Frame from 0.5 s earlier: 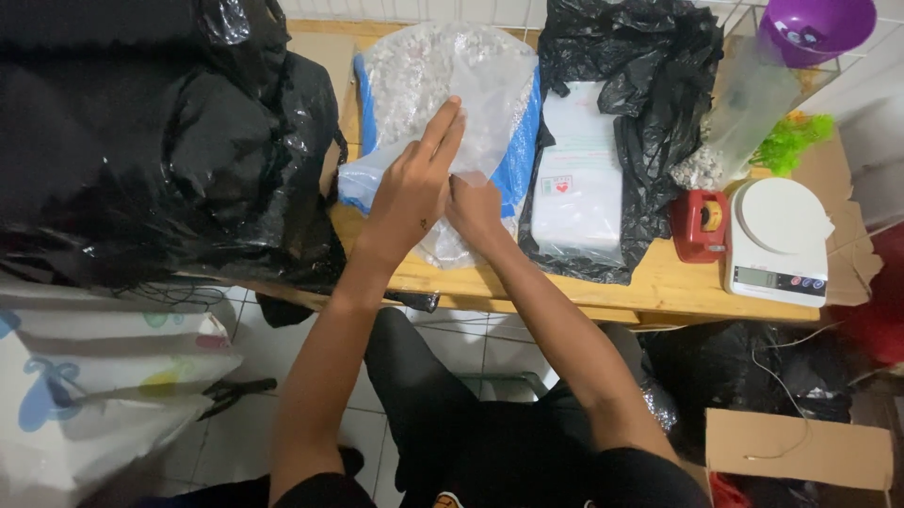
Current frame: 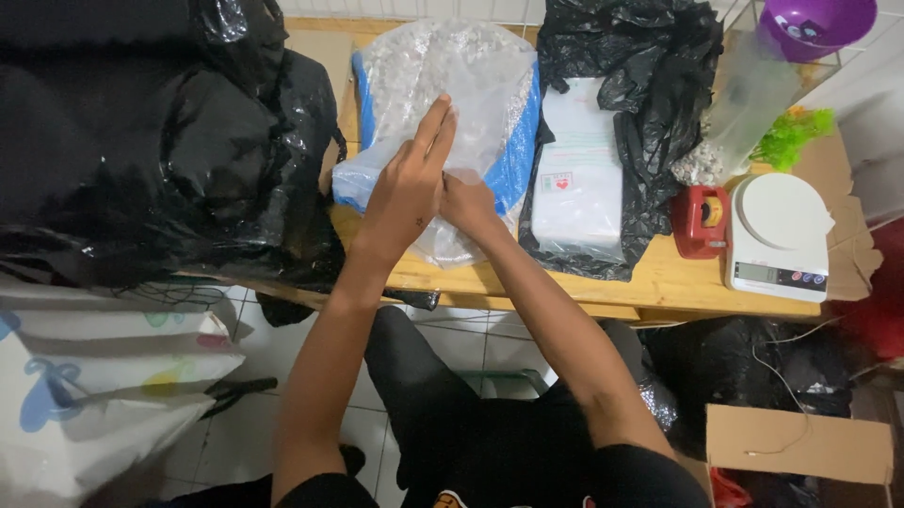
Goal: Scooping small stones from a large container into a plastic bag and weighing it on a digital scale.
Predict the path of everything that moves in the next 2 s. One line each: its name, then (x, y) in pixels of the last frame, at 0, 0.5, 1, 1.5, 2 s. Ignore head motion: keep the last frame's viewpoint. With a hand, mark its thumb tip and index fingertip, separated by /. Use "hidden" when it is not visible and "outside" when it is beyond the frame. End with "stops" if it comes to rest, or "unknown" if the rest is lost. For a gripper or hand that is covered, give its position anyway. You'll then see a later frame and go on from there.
clear plastic bag: (472, 110) (466, 111) (477, 110) (486, 112) (490, 121)
small pink scoop: hidden hidden (454, 187) (466, 202) (474, 200)
left hand: (430, 161)/(453, 117) (407, 155)/(440, 113) (421, 150)/(450, 109) (433, 157)/(457, 110) (433, 153)/(462, 111)
right hand: (429, 189)/(439, 195) (448, 178)/(446, 196) (475, 189)/(483, 218) (497, 208)/(489, 216) (512, 208)/(505, 227)

